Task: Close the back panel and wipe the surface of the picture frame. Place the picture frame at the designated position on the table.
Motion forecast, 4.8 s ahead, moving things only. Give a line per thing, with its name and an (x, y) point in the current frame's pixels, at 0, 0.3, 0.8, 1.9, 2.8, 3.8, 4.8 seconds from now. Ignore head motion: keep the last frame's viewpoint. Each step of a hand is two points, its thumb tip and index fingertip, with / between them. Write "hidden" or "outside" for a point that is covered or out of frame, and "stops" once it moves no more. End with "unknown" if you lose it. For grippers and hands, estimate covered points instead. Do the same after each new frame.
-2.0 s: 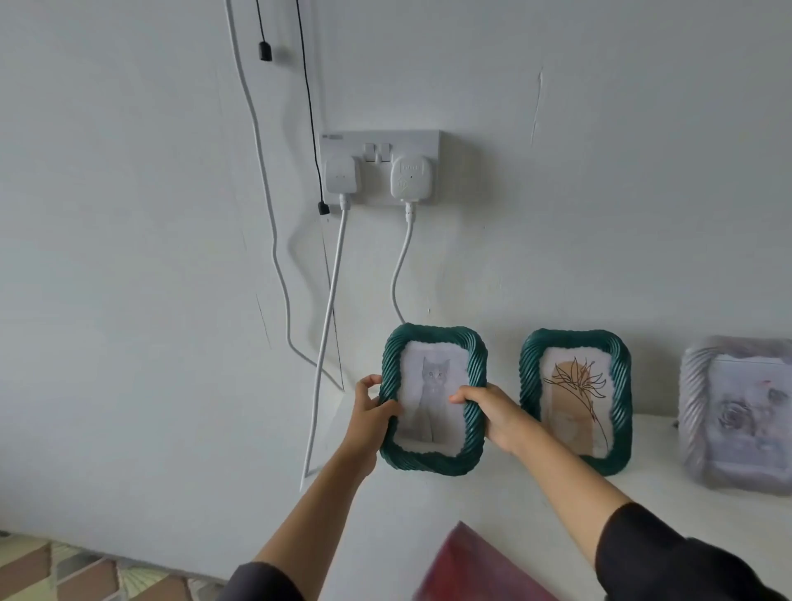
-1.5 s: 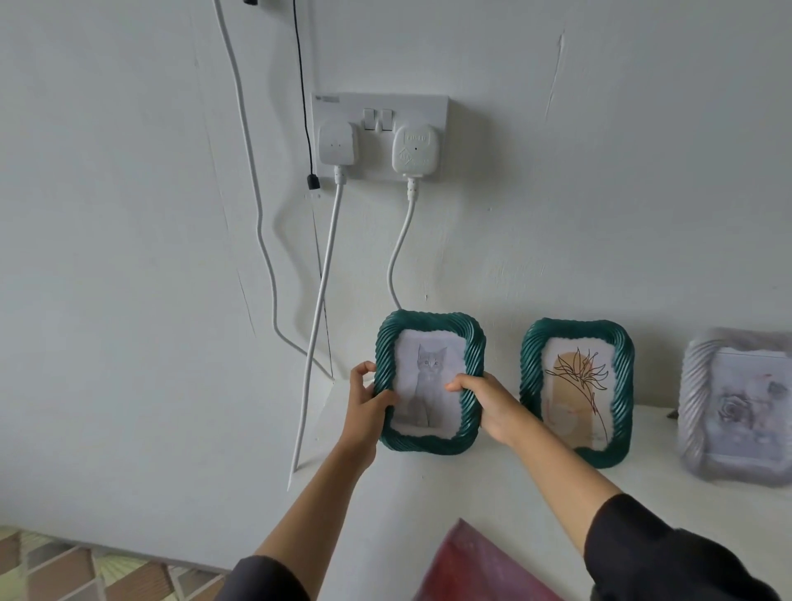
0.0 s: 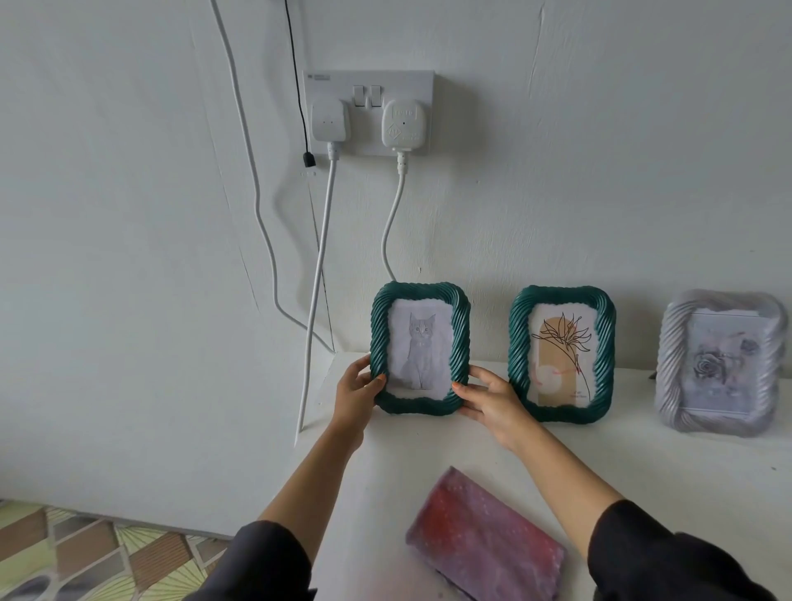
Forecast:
folded pink cloth: (486, 540) (486, 540) (510, 587) outside stops
green rope-pattern frame: (562, 354) (562, 354) (562, 354) (562, 356) (645, 403) outside outside
orange flower print: (562, 354) (562, 354) (562, 354) (562, 356) (646, 403) hidden hidden
left hand: (382, 377)/(377, 359) (356, 378)/(343, 361) (426, 442)/(416, 415) (525, 373)/(504, 318) (583, 413)/(575, 361) (695, 575)/(673, 510) (662, 528)/(652, 519)
right hand: (449, 387)/(450, 367) (459, 416)/(470, 396) (544, 579)/(536, 532) (612, 373)/(625, 312) (733, 448)/(737, 367) outside (766, 538)/(754, 532)

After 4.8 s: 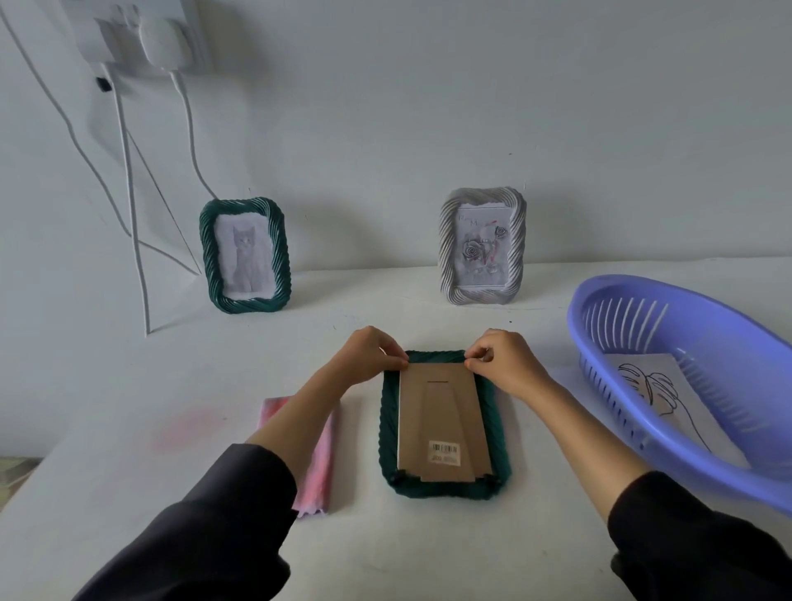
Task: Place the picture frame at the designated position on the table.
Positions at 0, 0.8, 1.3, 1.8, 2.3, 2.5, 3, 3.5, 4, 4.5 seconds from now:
left hand: (404, 363)/(404, 360) (411, 351)/(404, 343) (401, 371)/(396, 356) (408, 471)/(410, 451) (405, 493)/(412, 473) (406, 492)/(412, 473) (404, 400)/(401, 383) (401, 387)/(404, 379) (407, 387)/(409, 383) (418, 385)/(412, 381)
right hand: (469, 360)/(466, 358) (468, 353)/(468, 359) (479, 391)/(473, 380) (477, 488)/(478, 453) (479, 492)/(483, 481) (477, 492)/(486, 497) (488, 419)/(484, 398) (478, 399)/(479, 377) stops

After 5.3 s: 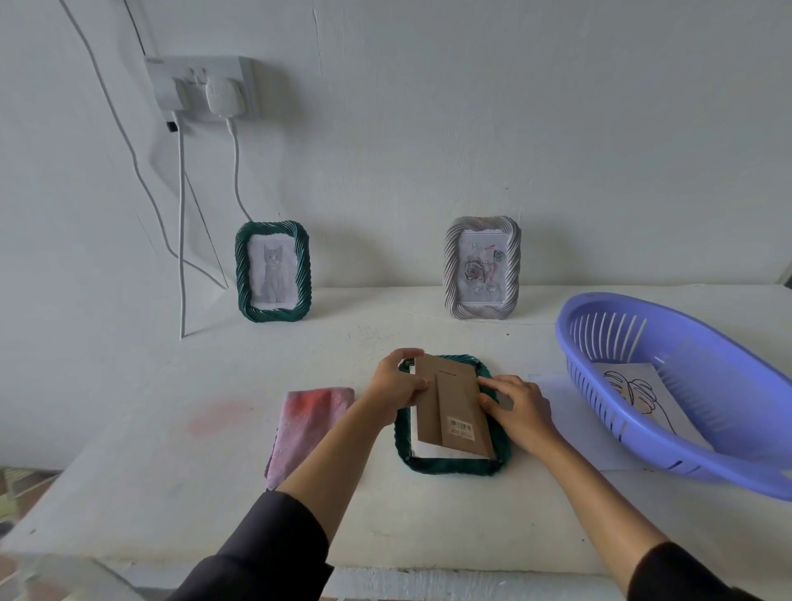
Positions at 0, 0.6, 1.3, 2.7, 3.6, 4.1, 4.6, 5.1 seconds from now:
brown back panel: (452, 405) (363, 391) (356, 394) stops
orange flower print: hidden (454, 412) (454, 412) (443, 414) (551, 411) (580, 410) (590, 433) (590, 433)
purple plastic basket: (683, 392) (683, 392) (683, 392) (683, 392) (697, 386) (699, 380) (685, 386) (675, 390)
left hand: (424, 386)/(423, 358) (339, 367)/(349, 351) (330, 368)/(341, 353) (421, 392)/(404, 379) (520, 397)/(521, 392) (553, 393)/(545, 387) (543, 370)/(531, 377) (576, 346)/(564, 324)
right hand: (479, 394)/(477, 376) (480, 402)/(472, 383) (495, 407)/(479, 390) (472, 402)/(467, 386) (612, 390)/(647, 385) (602, 375)/(660, 365) (576, 376)/(610, 398) (646, 428)/(671, 414)

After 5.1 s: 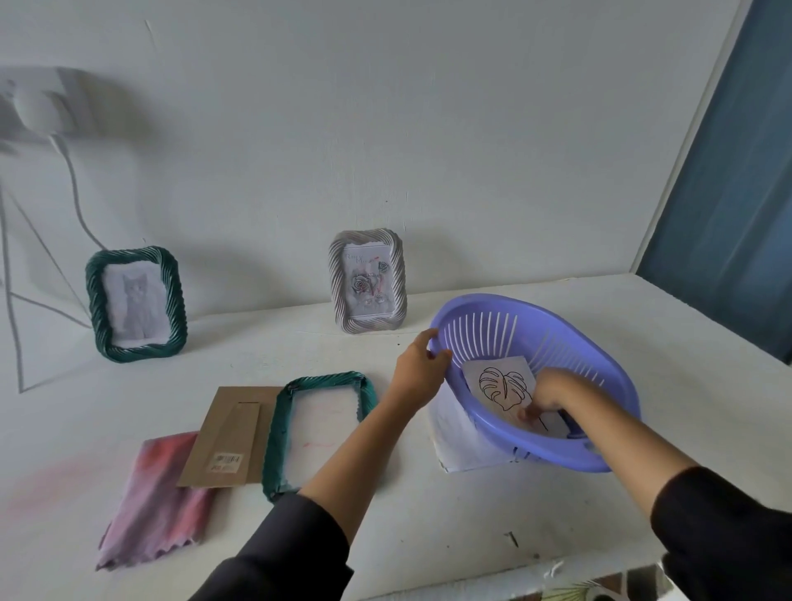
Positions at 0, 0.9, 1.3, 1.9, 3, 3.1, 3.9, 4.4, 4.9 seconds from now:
brown back panel: (234, 435) (234, 435) (234, 435) (234, 435) (234, 435) (245, 433) (255, 393) (326, 423) (330, 424)
monstera leaf print: (510, 394) (372, 313) (267, 418) (246, 454) (196, 460) (163, 483) stops
left hand: (446, 351)/(438, 330) (397, 306)/(409, 332) (292, 392)/(305, 393) (295, 429)/(288, 410) (294, 416)/(284, 399) (259, 407)/(241, 388) (243, 373)/(223, 348) (309, 408)/(288, 409) (313, 410)/(289, 412)
right hand: (517, 420)/(540, 402) (403, 340)/(411, 349) (341, 396)/(356, 372) (351, 423)/(360, 406) (357, 421)/(358, 399) (357, 422)/(358, 401) (348, 396)/(346, 381) (355, 414)/(351, 398) (359, 415)/(357, 400)

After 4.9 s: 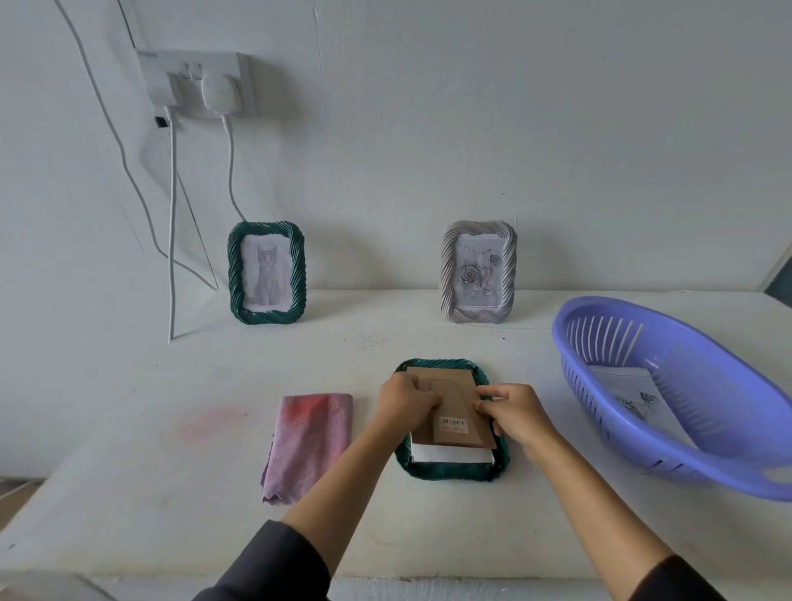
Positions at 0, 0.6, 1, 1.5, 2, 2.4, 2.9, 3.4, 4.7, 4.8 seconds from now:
left hand: (436, 391)/(422, 389) (433, 405)/(416, 413) (435, 408)/(413, 411) (412, 451)/(412, 423) (421, 468)/(411, 435) (422, 465)/(415, 440) (419, 459)/(413, 453) (418, 459)/(412, 447) (419, 450)/(412, 446) (419, 434)/(411, 436)
right hand: (479, 403)/(472, 388) (481, 408)/(473, 403) (492, 395)/(482, 406) (481, 459)/(477, 417) (482, 468)/(484, 435) (479, 468)/(483, 434) (481, 471)/(485, 445) (482, 468)/(489, 451) (482, 445)/(498, 459) (478, 441)/(492, 452)

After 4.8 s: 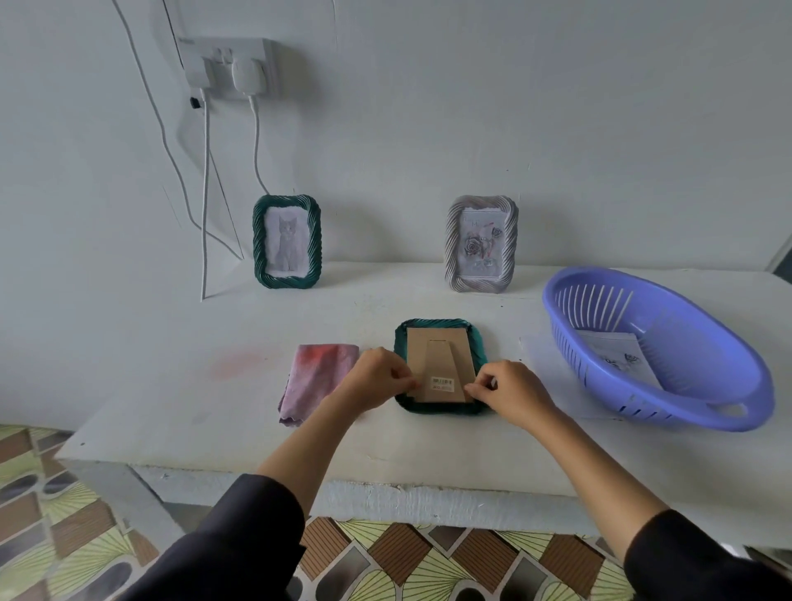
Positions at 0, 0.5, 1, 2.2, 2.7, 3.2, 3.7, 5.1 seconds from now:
green rope-pattern frame: (442, 366) (446, 373) (447, 375) (445, 368) (442, 370) (443, 368) (457, 346) (430, 377)
brown back panel: (441, 364) (445, 370) (445, 372) (442, 365) (442, 368) (442, 366) (455, 343) hidden
left hand: (415, 378)/(409, 381) (407, 325)/(408, 318) (409, 328)/(410, 320) (407, 360)/(398, 365) (405, 398)/(405, 395) (401, 384)/(412, 379) (412, 325)/(414, 327) (402, 361)/(400, 339)
right hand: (467, 385)/(478, 394) (462, 331)/(462, 323) (463, 328)/(461, 326) (475, 369)/(484, 379) (470, 395)/(479, 395) (481, 389)/(486, 380) (497, 326)/(488, 324) (461, 371)/(465, 343)

